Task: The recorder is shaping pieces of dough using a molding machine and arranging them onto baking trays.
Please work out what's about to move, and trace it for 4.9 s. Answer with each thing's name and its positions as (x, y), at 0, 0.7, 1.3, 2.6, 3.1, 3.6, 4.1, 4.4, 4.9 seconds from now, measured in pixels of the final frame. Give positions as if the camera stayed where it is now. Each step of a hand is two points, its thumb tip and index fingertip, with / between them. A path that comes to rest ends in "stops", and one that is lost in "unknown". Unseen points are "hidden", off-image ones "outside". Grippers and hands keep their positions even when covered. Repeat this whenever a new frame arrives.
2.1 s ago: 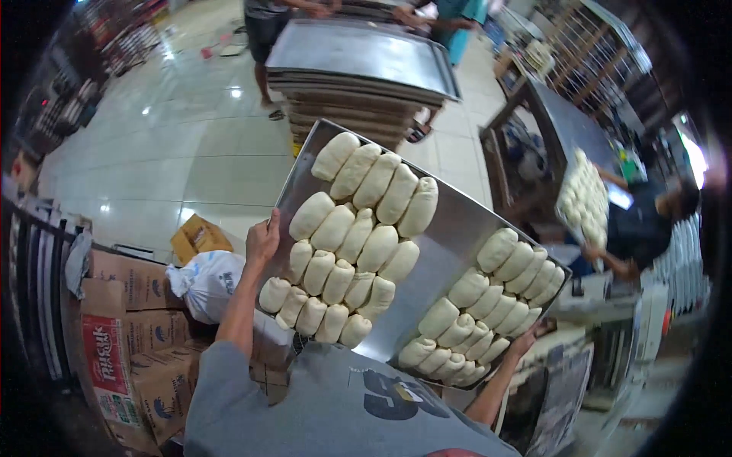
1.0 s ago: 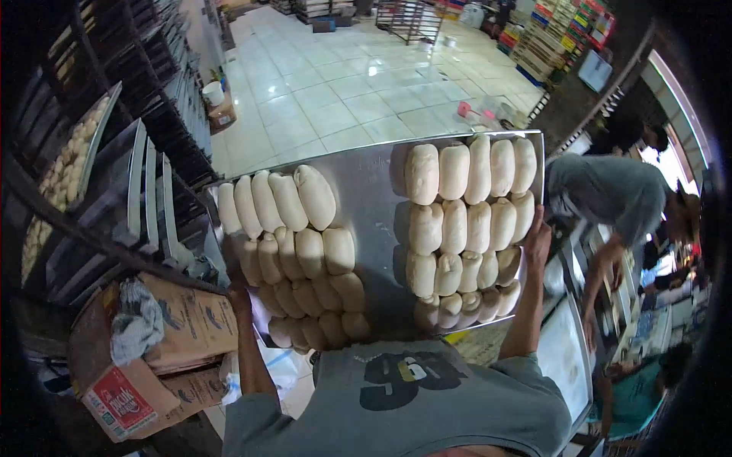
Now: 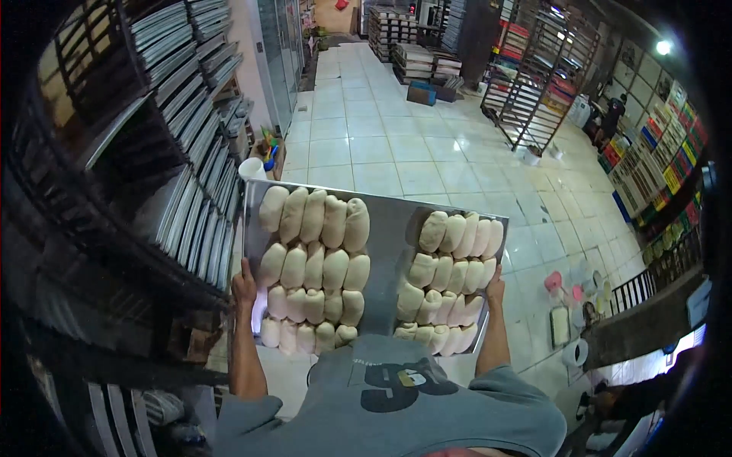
large steel dough tray: (384, 272) (409, 148) (405, 101) (400, 58) (400, 62) (394, 64) (389, 67) (389, 61) (390, 61)
left hand: (244, 259)/(251, 277) (325, 117)/(321, 137) (348, 70)/(344, 84) (367, 39)/(361, 44) (368, 43)/(365, 45) (403, 63)/(401, 66) (368, 51)/(367, 50) (373, 53)/(372, 54) (348, 47)/(343, 49)
right hand: (500, 264)/(486, 280) (483, 140)/(480, 157) (465, 100)/(460, 113) (439, 57)/(440, 68) (433, 67)/(430, 75) (411, 72)/(403, 74) (403, 71)/(403, 73) (383, 62)/(383, 64) (348, 72)/(346, 75)

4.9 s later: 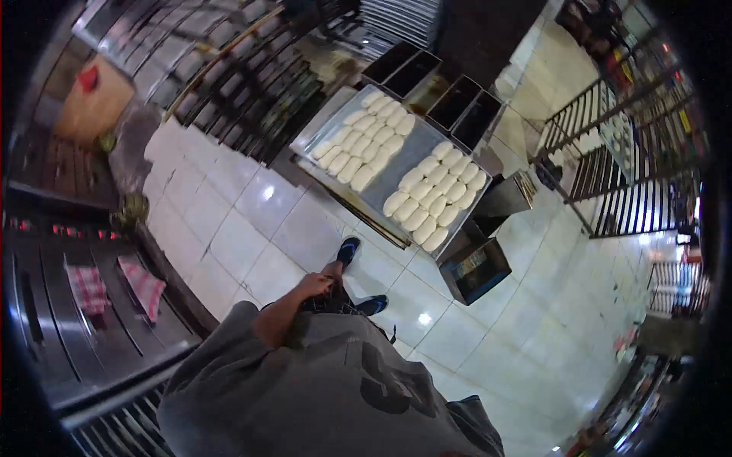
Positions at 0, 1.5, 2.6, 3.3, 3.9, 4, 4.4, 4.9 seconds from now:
rusty tray with four loaf pans: (430, 94) (430, 94) (431, 100) (434, 72) (415, 61) (409, 63) (337, 86) (246, 173)
left hand: (332, 278)/(327, 284) (258, 166)/(259, 171) (354, 106)/(350, 110) (361, 92)/(360, 99) (320, 91)/(324, 91) (307, 96)/(313, 96) (238, 175)/(251, 173) (220, 277)/(224, 267)
right hand: (407, 356)/(405, 354) (335, 196)/(334, 200) (248, 189)/(242, 195) (431, 108)/(427, 110) (392, 101)/(397, 103) (383, 106)/(390, 106) (321, 156)/(333, 152) (260, 227)/(268, 217)

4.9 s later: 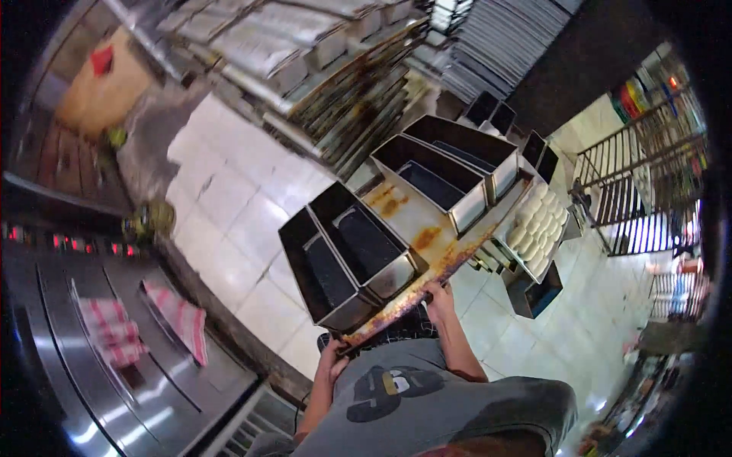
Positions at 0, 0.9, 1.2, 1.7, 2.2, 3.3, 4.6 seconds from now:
rusty tray with four loaf pans: (406, 223) (362, 250) (339, 267) (351, 240) (350, 240) (368, 214) (368, 214)
row of five dough rolls: (459, 200) (459, 200) (459, 200) (459, 200) (459, 200) (459, 200) (435, 213)
left hand: (342, 347)/(341, 334) (347, 323)/(343, 317) (349, 345)/(344, 346) (364, 300)/(366, 300) (363, 280)/(369, 282) (446, 233)/(443, 230) (425, 211)/(419, 207)
right hand: (425, 287)/(430, 274) (386, 286)/(384, 285) (385, 282)/(384, 280) (394, 275)/(397, 274) (391, 251)/(393, 256) (481, 238)/(484, 238) (446, 228)/(445, 225)

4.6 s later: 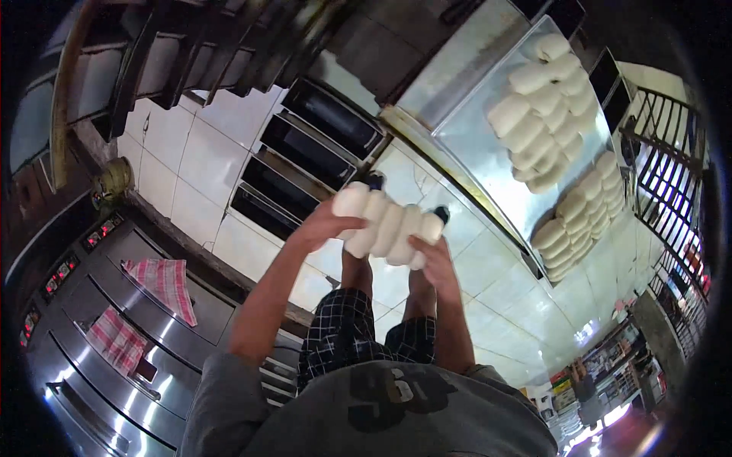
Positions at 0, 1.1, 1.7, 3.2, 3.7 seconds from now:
row of five dough rolls: (388, 228) (364, 112) stops
row of five dough rolls: (530, 144) (527, 146) (512, 186) (341, 140) (341, 140)
row of five dough rolls: (551, 105) (551, 105) (551, 105) (557, 118) (558, 118)
left hand: (368, 224)/(367, 196) (524, 116)/(512, 95) (517, 184)/(507, 158) (543, 93)/(529, 62) (552, 108)/(535, 86)
right hand: (413, 239)/(417, 219) (550, 163)/(553, 174) (539, 196)/(525, 182) (579, 150)/(578, 159) (568, 131)/(564, 120)

